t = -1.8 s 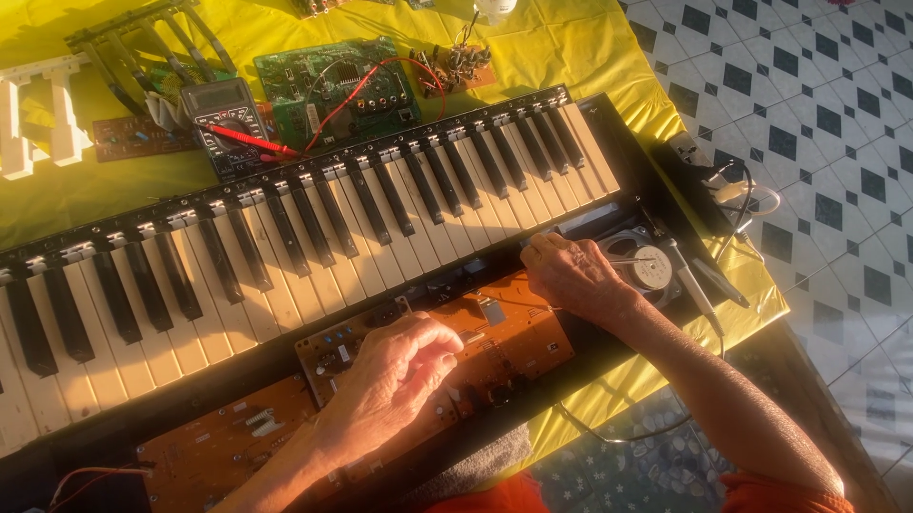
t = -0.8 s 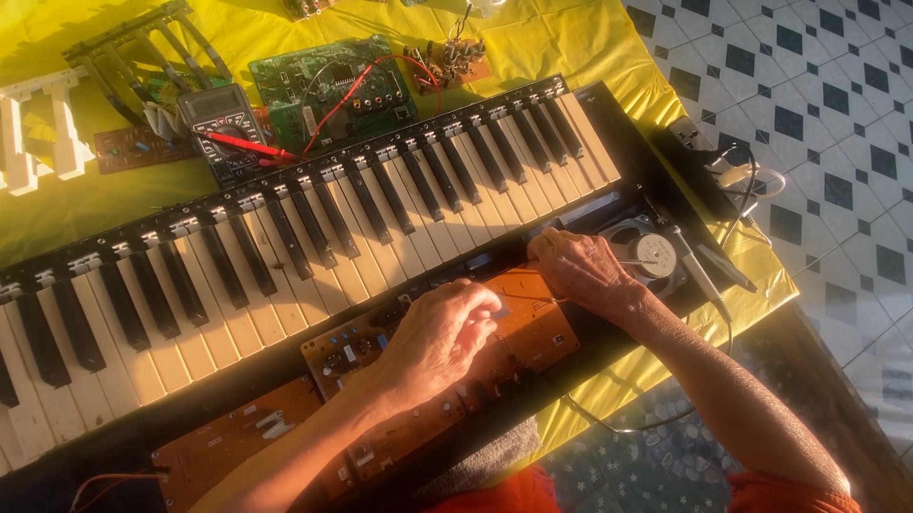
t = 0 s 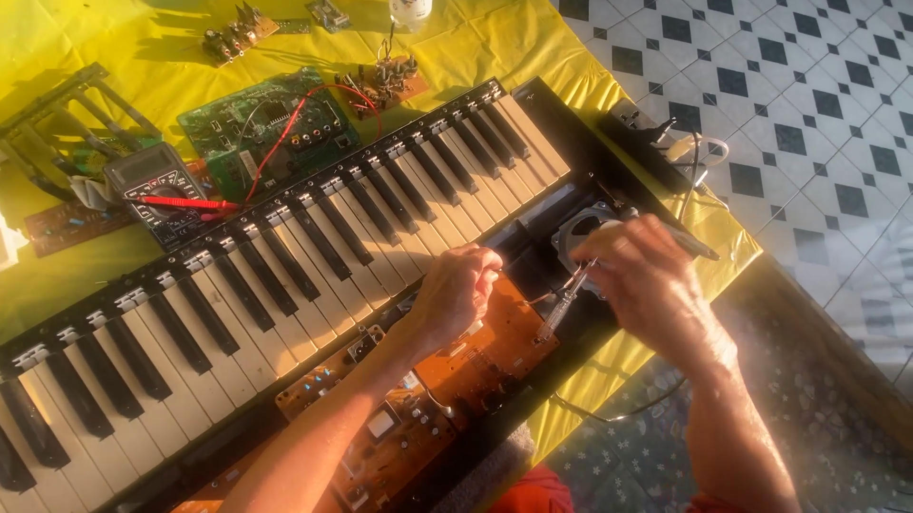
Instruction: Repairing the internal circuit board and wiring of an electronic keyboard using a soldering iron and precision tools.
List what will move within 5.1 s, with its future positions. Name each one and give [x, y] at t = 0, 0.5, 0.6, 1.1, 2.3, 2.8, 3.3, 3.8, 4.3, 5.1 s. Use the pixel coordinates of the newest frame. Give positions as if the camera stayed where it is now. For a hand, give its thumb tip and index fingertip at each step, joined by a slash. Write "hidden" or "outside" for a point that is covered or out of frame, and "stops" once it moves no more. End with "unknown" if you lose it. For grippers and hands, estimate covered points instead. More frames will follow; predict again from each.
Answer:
clear-handled tester screwdriver: [566, 296] [569, 287] [580, 284] [542, 259] [530, 260] [538, 250] [532, 243] [533, 244] [538, 244] [537, 266]
left hand: [494, 281]/[503, 281] [487, 278]/[495, 278] [487, 276]/[496, 275] [491, 278]/[500, 270] [500, 272]/[503, 275] [506, 274]/[508, 277] [511, 265]/[512, 271] [511, 271]/[510, 273] [511, 266]/[513, 268] [478, 283]/[486, 278]
right hand: [582, 266]/[580, 258] [547, 333]/[553, 340] [571, 331]/[569, 330] [541, 257]/[573, 229] [526, 259]/[534, 240] [527, 253]/[550, 224] [514, 245]/[536, 208] [517, 250]/[525, 225] [530, 249]/[538, 226] [547, 245]/[559, 241]

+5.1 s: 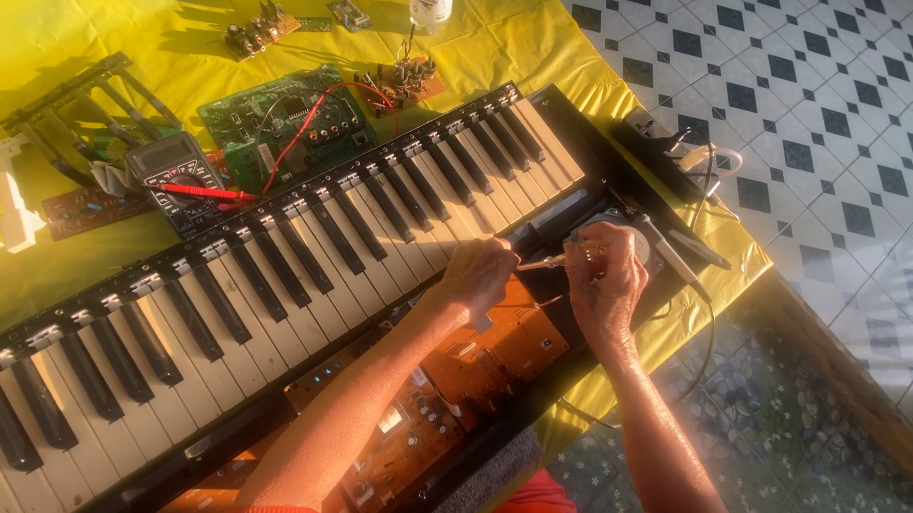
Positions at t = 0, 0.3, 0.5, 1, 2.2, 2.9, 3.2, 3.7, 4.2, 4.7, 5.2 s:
clear-handled tester screwdriver: [553, 262] [533, 263] [531, 257] [540, 260] hidden [540, 258] [528, 264] [493, 292] [558, 267] [551, 320] [531, 333]
left hand: [489, 282]/[496, 277] [493, 280]/[500, 279] [511, 278]/[512, 277] [531, 273]/[534, 276] [508, 270]/[514, 274] [457, 273]/[459, 277] [438, 296]/[435, 287] [432, 301]/[430, 306] [437, 292]/[434, 294] [523, 325]/[528, 326] [504, 332]/[514, 330]
right hand: [564, 242]/[577, 238] [540, 263]/[551, 256] [535, 250]/[550, 244] [556, 262]/[572, 258] [525, 259]/[544, 257] [546, 246]/[573, 254] [543, 264]/[568, 274] [516, 299]/[529, 293] [572, 289]/[580, 266] [530, 327]/[538, 318] [524, 333]/[528, 328]

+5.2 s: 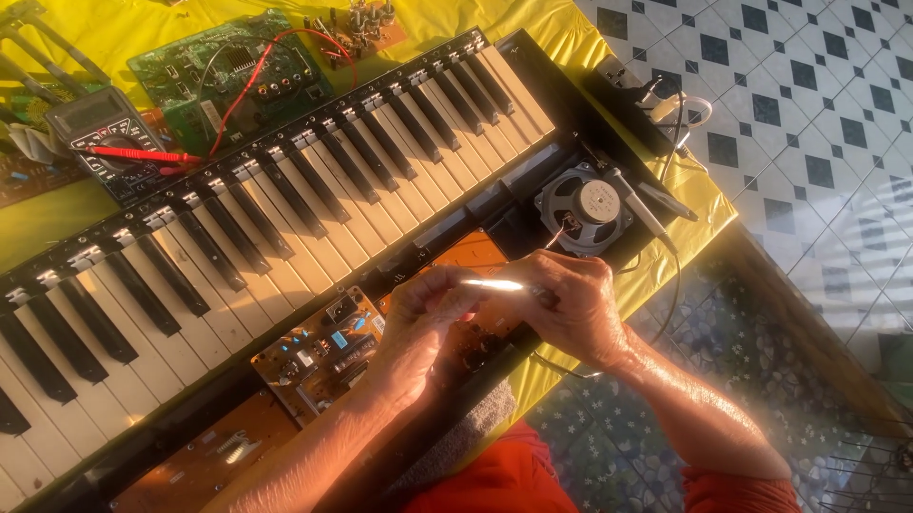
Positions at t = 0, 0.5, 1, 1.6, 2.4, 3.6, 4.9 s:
clear-handled tester screwdriver: [499, 286] [502, 272] [493, 282] [488, 285] [479, 298] stops
left hand: [474, 288]/[484, 285] [452, 338]/[458, 341] [439, 362]/[443, 371] [438, 362]/[443, 371] [436, 368]/[439, 378] [438, 366]/[443, 375] [479, 294]/[494, 282]
right hand: [492, 286]/[497, 282] [507, 283]/[505, 269] [501, 276]/[492, 270] [497, 276]/[491, 270] [504, 268]/[509, 280] [519, 264]/[501, 277] [488, 322]/[484, 304]

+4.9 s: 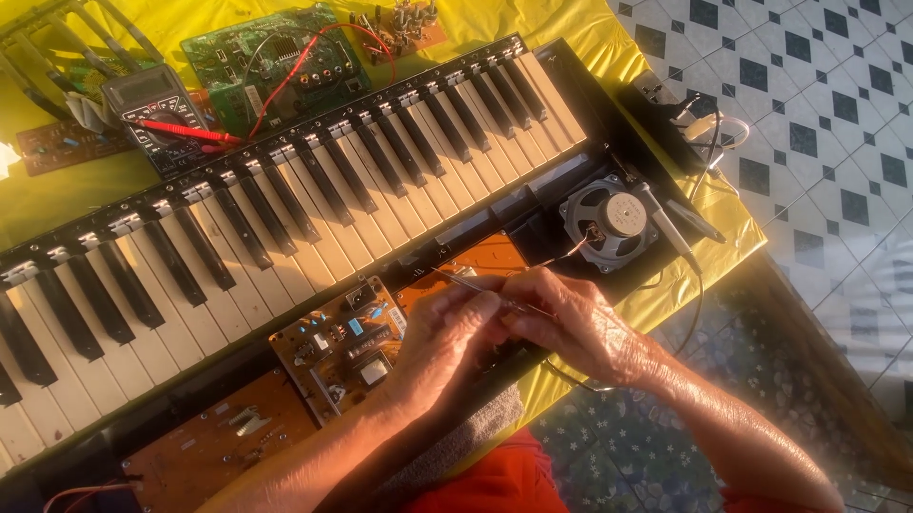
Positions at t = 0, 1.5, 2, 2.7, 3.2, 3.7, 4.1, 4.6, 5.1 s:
clear-handled tester screwdriver: [495, 296] [312, 364] [303, 358] [303, 357] [303, 357] [300, 355] [294, 356] [289, 355] [306, 324]
left hand: [498, 294]/[514, 285] [283, 367]/[310, 362] [277, 362]/[301, 352] [275, 363]/[294, 355] [276, 362]/[293, 354] [276, 362]/[288, 353] [270, 363]/[287, 351] [261, 373]/[270, 348] [273, 336]/[296, 327]
right hand: [504, 323]/[501, 305] [515, 279]/[507, 279] [507, 287]/[512, 270] [508, 279]/[518, 279] [496, 282]/[523, 284] [499, 276]/[518, 282] [467, 246]/[469, 246] [425, 264]/[428, 248] [396, 288]/[386, 262]

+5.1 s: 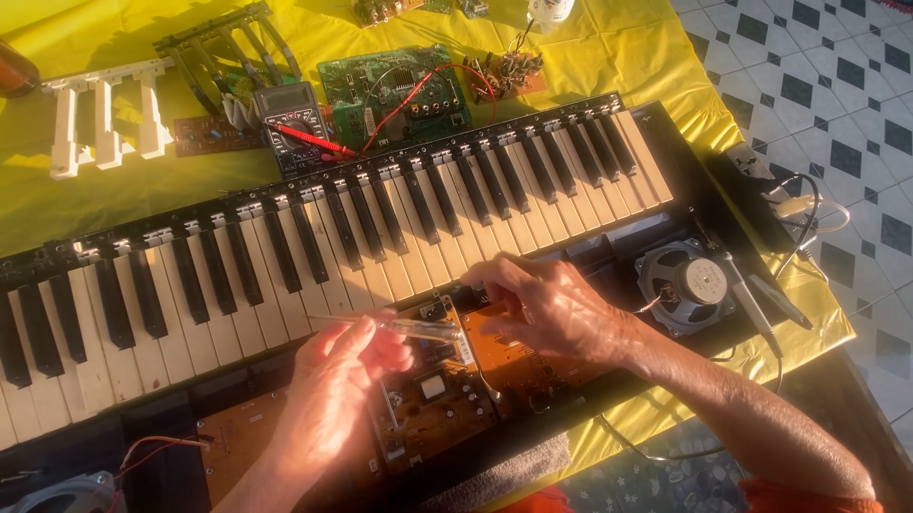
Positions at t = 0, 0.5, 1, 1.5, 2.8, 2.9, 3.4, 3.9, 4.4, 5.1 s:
clear-handled tester screwdriver: [399, 326] [514, 293] [532, 288] [524, 289] [598, 325] [683, 385] [641, 357] [613, 338] [594, 325] [596, 343]
left hand: [371, 332]/[390, 328] [493, 272]/[524, 276] [485, 289]/[484, 292] [476, 287]/[472, 298] [495, 320]/[483, 324] [499, 325]/[501, 327] [549, 396]/[548, 388] [495, 382]/[509, 375] [469, 395]/[476, 396] [460, 392]/[468, 392]
right hand: [478, 309]/[476, 283] [516, 369]/[520, 320] [531, 291]/[532, 280] [524, 285]/[522, 278] [641, 354]/[620, 334] [700, 353]/[666, 361] [548, 403]/[549, 374] [535, 356]/[537, 361] [534, 343]/[517, 344] [523, 341]/[519, 358]

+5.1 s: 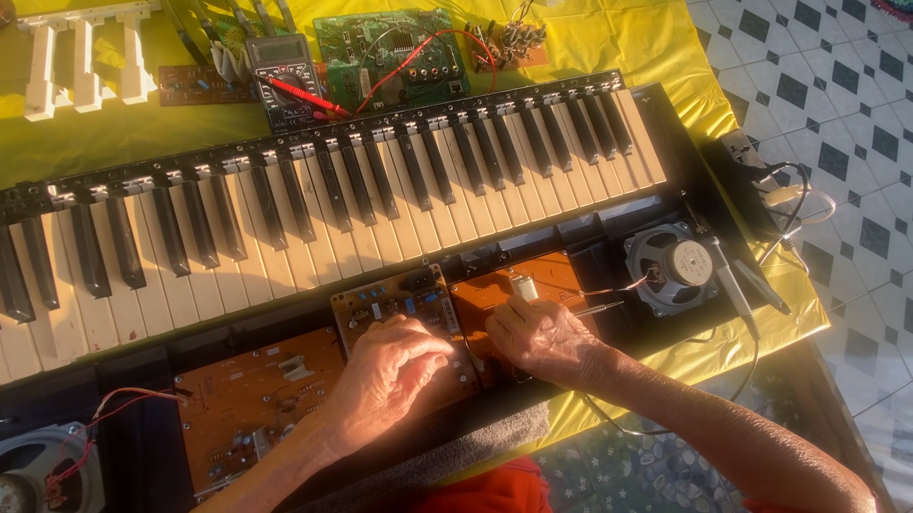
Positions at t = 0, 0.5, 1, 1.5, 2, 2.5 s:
clear-handled tester screwdriver: [582, 313] [579, 310] [593, 313] [578, 302] [580, 297] [613, 299]
left hand: [446, 354]/[453, 354] [441, 353]/[448, 347] [442, 353]/[447, 346] [442, 352]/[447, 342] [438, 353]/[447, 344] [472, 347]/[477, 345]

